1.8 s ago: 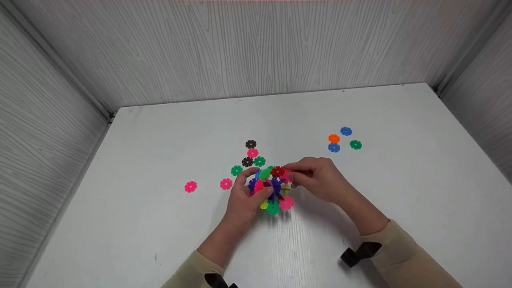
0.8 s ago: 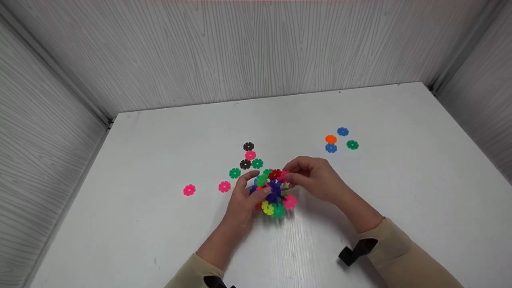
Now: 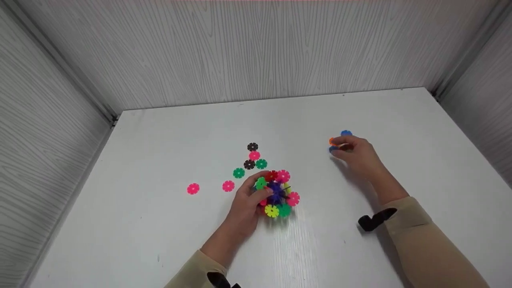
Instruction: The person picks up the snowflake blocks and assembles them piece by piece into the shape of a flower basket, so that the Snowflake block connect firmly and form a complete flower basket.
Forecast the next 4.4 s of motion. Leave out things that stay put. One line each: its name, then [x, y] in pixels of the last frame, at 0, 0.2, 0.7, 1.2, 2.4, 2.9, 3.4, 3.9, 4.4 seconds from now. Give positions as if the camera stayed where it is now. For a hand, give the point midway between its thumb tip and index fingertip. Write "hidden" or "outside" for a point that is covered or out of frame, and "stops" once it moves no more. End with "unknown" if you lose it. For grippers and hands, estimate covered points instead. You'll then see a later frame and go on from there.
multicolored snowflake block basket: [277, 194] [276, 194] [276, 193] [275, 190] [273, 189] [281, 179] [281, 180] [280, 185] [292, 176]
pink snowflake block: [283, 176] [282, 176] [282, 176] [280, 173] [277, 171] [285, 162] [286, 163] [287, 170] [301, 161]
blue snowflake block: [334, 150] [336, 150] [339, 154] [309, 164] [287, 175] [294, 169] [296, 170] [296, 177] [309, 172]
left hand: [269, 178] [268, 177] [268, 177] [266, 176] [265, 175] [266, 174] [267, 174] [265, 172] [268, 167]
right hand: [329, 144] [331, 144] [335, 150] [304, 162] [283, 172] [292, 163] [293, 163] [290, 167] [303, 160]

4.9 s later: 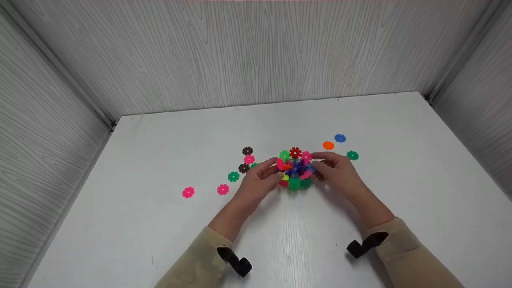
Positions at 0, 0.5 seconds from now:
multicolored snowflake block basket: [295, 170] [327, 174]
pink snowflake block: [306, 157] [337, 162]
blue snowflake block: [310, 167] [342, 172]
left hand: [277, 162] [309, 166]
right hand: [308, 156] [339, 160]

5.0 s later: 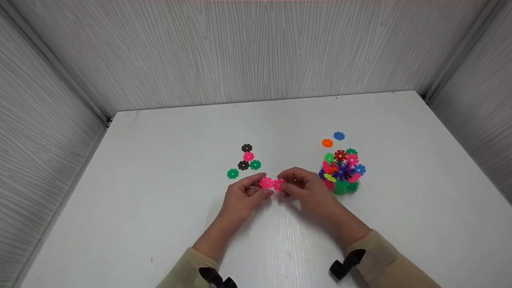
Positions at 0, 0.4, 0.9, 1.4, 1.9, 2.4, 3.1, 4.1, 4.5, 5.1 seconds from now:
pink snowflake block: [266, 183] [267, 183] [270, 187] [272, 191] [261, 186] [233, 174] [243, 177] [258, 186] stops
pink snowflake block: [278, 184] [280, 181] [280, 183] [279, 188] [272, 182] [242, 170] [252, 173] [268, 182] stops
green snowflake block: [255, 165] [255, 165] [255, 165] [255, 165] [255, 165] [254, 165] [270, 181] [279, 180] stops
left hand: [265, 178] [266, 179] [268, 182] [272, 187] [265, 180] [236, 167] [246, 171] [264, 181] stops
right hand: [276, 179] [278, 176] [278, 176] [277, 180] [274, 175] [253, 158] [262, 180] [276, 175] stops

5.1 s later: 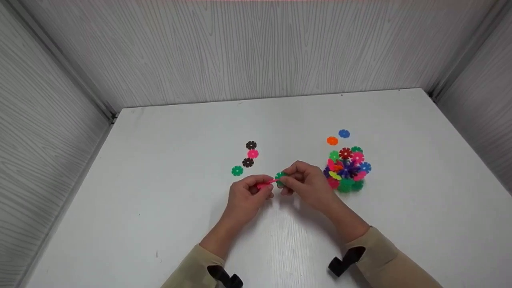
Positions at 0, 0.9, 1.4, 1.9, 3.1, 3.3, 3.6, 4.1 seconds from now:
pink snowflake block: [262, 186] [217, 162] [212, 160] [230, 168] [255, 184] [255, 185] [244, 177] [217, 171]
pink snowflake block: [271, 182] [227, 156] [221, 154] [241, 164] [265, 180] [265, 181] [254, 173] [224, 163]
green snowflake block: [281, 179] [235, 150] [230, 149] [250, 161] [275, 178] [275, 179] [263, 171] [233, 160]
green snowflake block: [237, 170] [237, 170] [237, 174] [266, 192] [286, 175] [285, 175] [272, 169] [241, 155]
left hand: [270, 179] [224, 152] [218, 150] [238, 159] [269, 176] [269, 176] [256, 168] [225, 157]
right hand: [278, 174] [253, 166] [233, 169] [258, 191] [280, 172] [279, 173] [274, 166] [247, 156]

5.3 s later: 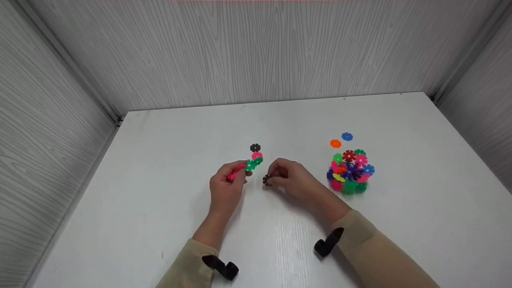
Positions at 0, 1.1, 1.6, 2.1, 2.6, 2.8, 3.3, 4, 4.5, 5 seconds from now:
pink snowflake block: [232, 176] [247, 184] [246, 185] [230, 177] [224, 174] [226, 175] [228, 177] [236, 179] [240, 180] [243, 182]
pink snowflake block: [241, 169] [256, 180] [255, 182] [237, 173] [232, 170] [233, 170] [236, 171] [243, 173] [248, 175] [252, 178]
green snowflake block: [250, 166] [266, 179] [264, 180] [246, 169] [240, 166] [242, 167] [244, 168] [252, 170] [257, 173] [261, 176]
green snowflake block: [258, 161] [273, 176] [272, 178] [253, 165] [247, 162] [248, 163] [251, 163] [259, 165] [262, 167] [267, 170]
dark brown snowflake block: [267, 180] [282, 172] [280, 176] [262, 162] [255, 157] [256, 158] [259, 159] [267, 160] [272, 163] [277, 167]
pink snowflake block: [257, 155] [257, 155] [257, 155] [257, 155] [257, 163] [265, 169] [271, 170] [280, 176] [287, 177] [298, 172]
left hand: [243, 162] [264, 175] [263, 176] [246, 165] [238, 161] [239, 161] [243, 163] [252, 166] [255, 169] [261, 172]
right hand: [265, 173] [281, 167] [279, 171] [273, 155] [255, 159] [259, 164] [261, 165] [269, 173] [279, 170] [291, 159]

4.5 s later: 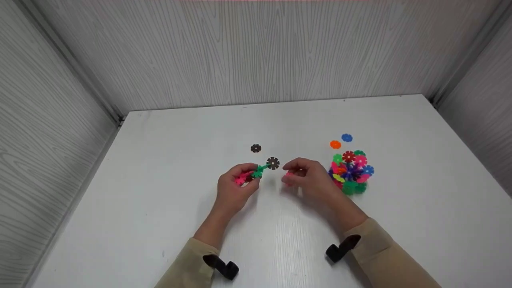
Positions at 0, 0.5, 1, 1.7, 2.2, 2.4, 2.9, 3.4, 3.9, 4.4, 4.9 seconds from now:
pink snowflake block: [241, 180] [244, 182] [248, 184] hidden hidden hidden [257, 193] stops
green snowflake block: [258, 173] [262, 176] [266, 177] [262, 188] [261, 189] [260, 189] [268, 186] [266, 188] [269, 181] stops
green snowflake block: [263, 167] [268, 170] [272, 171] [270, 183] [269, 184] [268, 185] [275, 182] [286, 175] [280, 180] stops
dark brown snowflake block: [273, 163] [278, 167] [281, 166] [275, 176] [275, 177] [275, 178] [283, 176] [295, 172] hidden hidden hidden
pink snowflake block: [288, 178] [298, 172] [293, 165] [284, 175] [285, 174] [284, 177] [294, 177] [304, 174] [299, 178] [300, 178] hidden
left hand: [256, 169] [262, 172] [265, 172] [272, 176] [270, 174] [271, 176] [273, 181] [269, 182] [269, 177] stops
right hand: [280, 170] [291, 159] [287, 160] [278, 170] [281, 172] [281, 174] [276, 172] [283, 173] [278, 175] stops

